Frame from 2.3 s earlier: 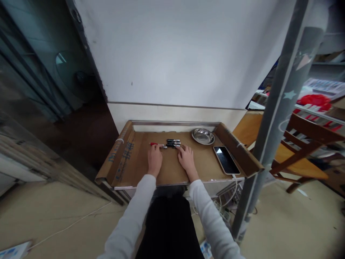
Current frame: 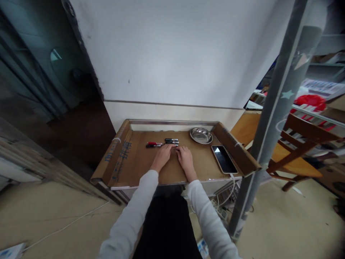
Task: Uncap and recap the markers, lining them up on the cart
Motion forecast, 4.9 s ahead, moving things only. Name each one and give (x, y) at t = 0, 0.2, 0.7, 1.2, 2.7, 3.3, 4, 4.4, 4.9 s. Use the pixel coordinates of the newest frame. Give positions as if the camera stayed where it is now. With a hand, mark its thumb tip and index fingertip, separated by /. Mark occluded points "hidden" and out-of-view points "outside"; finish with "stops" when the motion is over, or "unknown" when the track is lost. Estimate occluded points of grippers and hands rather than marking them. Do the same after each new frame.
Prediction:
black marker: (174, 146) (175, 147) (173, 149) (165, 147) (152, 147) stops
black marker: (172, 142) (172, 142) (172, 142) (172, 142) (172, 142) (175, 150) (175, 149) (161, 150) (155, 148)
left hand: (170, 150)/(176, 146) (172, 150)/(175, 145) (173, 151)/(174, 148) (167, 149)/(167, 147) (171, 148)/(172, 147) (176, 151)/(176, 147) (176, 150)/(176, 149) (164, 151)/(164, 149) (159, 150)/(160, 146)
right hand: (178, 151)/(176, 150) (183, 149)/(182, 149) (183, 149)/(182, 150) (177, 153)/(176, 141) (177, 148)/(176, 147) (185, 149)/(184, 148) (183, 150)/(181, 148) (180, 150)/(178, 142) (179, 147)/(177, 143)

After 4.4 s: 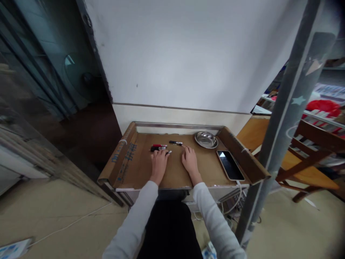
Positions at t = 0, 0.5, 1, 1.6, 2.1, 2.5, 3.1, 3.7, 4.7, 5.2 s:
black marker: (165, 153) (159, 150) stops
black marker: (176, 142) (176, 142) (177, 143) (179, 143) (178, 141) (178, 141) (178, 141) (181, 152) (159, 154) (158, 153)
left hand: (169, 154)/(168, 152) (164, 153)/(164, 149) (175, 146)/(176, 143) (177, 147)/(176, 145) (177, 147)/(176, 146) (179, 147)/(179, 147) (180, 147)/(181, 145) (182, 154)/(181, 153) (164, 156)/(165, 153) (172, 160)/(175, 159)
right hand: (185, 154)/(182, 146) (183, 151)/(182, 146) (183, 152)/(183, 150) (185, 150)/(185, 150) (186, 150)/(185, 149) (187, 149)/(186, 148) (184, 149)/(183, 149) (189, 153)/(186, 152) (184, 157)/(184, 148) (183, 158)/(181, 153)

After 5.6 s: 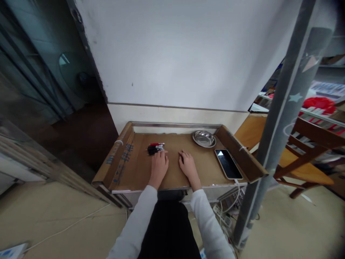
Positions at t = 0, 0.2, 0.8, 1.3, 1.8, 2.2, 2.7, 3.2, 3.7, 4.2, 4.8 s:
black marker: (155, 151) (155, 151) (155, 151) (155, 151) hidden hidden hidden (155, 151) (171, 149) (177, 149) (174, 149)
black marker: (157, 153) (155, 152) (176, 150) (179, 146) (172, 143) (174, 145) stops
left hand: (166, 157)/(167, 154) (157, 157)/(155, 152) (173, 152)/(175, 148) (176, 144)/(176, 139) (169, 143)/(170, 141) (169, 148)/(172, 145) (172, 149)/(172, 146) (155, 154)/(156, 151) (172, 151)/(172, 144) (170, 143)/(171, 140) (170, 152)/(174, 150)
right hand: (181, 157)/(179, 152) (181, 157)/(178, 153) (185, 146)/(181, 146) (183, 149)/(180, 147) (184, 149)/(183, 146) (177, 152)/(174, 149) (180, 149)/(180, 148) (179, 152)/(178, 152) (177, 149)/(174, 148) (182, 151)/(178, 149) (176, 156)/(173, 154)

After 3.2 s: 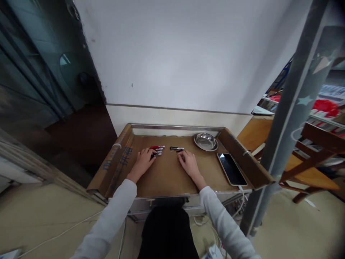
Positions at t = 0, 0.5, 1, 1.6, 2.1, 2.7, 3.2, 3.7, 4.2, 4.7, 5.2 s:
black marker: (156, 152) (156, 152) (156, 152) (156, 152) (156, 152) (155, 154) (170, 155) (177, 155) stops
black marker: (155, 155) (172, 154) (178, 153) stops
left hand: (155, 157)/(156, 154) (173, 155)/(173, 147) (171, 147)/(172, 143) (171, 155)/(174, 154) (175, 157)/(177, 157) (154, 157)/(154, 153) (171, 157)/(171, 153) (168, 149)/(166, 147) (174, 160)/(175, 158) (170, 159)/(175, 158) (174, 157)/(175, 156)
right hand: (181, 156)/(179, 156) (178, 153)/(175, 152) (183, 155)/(180, 153) (177, 160)/(173, 158) (181, 157)/(181, 156) (186, 156)/(184, 156) (176, 155)/(173, 154) (182, 158)/(180, 155) (179, 162)/(176, 160) (182, 163)/(181, 162) (183, 157)/(181, 156)

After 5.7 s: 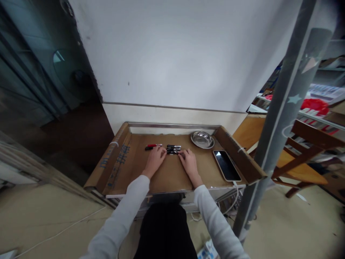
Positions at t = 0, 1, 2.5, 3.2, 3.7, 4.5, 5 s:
red marker: (154, 145) (154, 145) (154, 145) (154, 145) (154, 145) (153, 147) (173, 151)
black marker: (151, 148) (167, 158) (174, 155) stops
left hand: (165, 153)/(166, 152) (165, 160)/(166, 154) (172, 163)/(174, 161) (172, 159)/(175, 158) (171, 158)/(170, 158) (152, 149)/(152, 147) (174, 153)/(172, 147)
right hand: (180, 154)/(179, 153) (174, 152)/(169, 151) (184, 159)/(179, 155) (183, 160)/(177, 157) (182, 159)/(179, 157) (181, 157)/(179, 156) (176, 151)/(174, 149)

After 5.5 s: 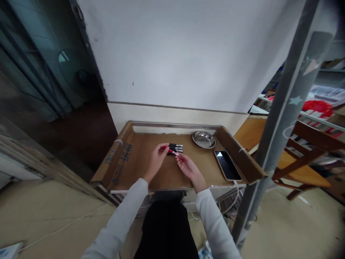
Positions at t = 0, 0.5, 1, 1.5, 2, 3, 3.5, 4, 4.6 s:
red marker: (173, 153) (174, 158) (175, 159) (175, 158) stops
left hand: (168, 148)/(168, 145) (171, 160)/(173, 159) (175, 163)/(175, 161) (160, 153)/(161, 148) (156, 154)/(154, 147) (157, 155)/(155, 148) (171, 164)/(172, 163) (171, 152)/(172, 151) (174, 155)/(175, 154)
right hand: (180, 154)/(178, 154) (178, 160)/(175, 158) (180, 163)/(180, 161) (189, 156)/(190, 152) (190, 158)/(193, 152) (190, 158)/(191, 153) (183, 160)/(180, 159) (181, 161)/(181, 160) (180, 156)/(178, 154)

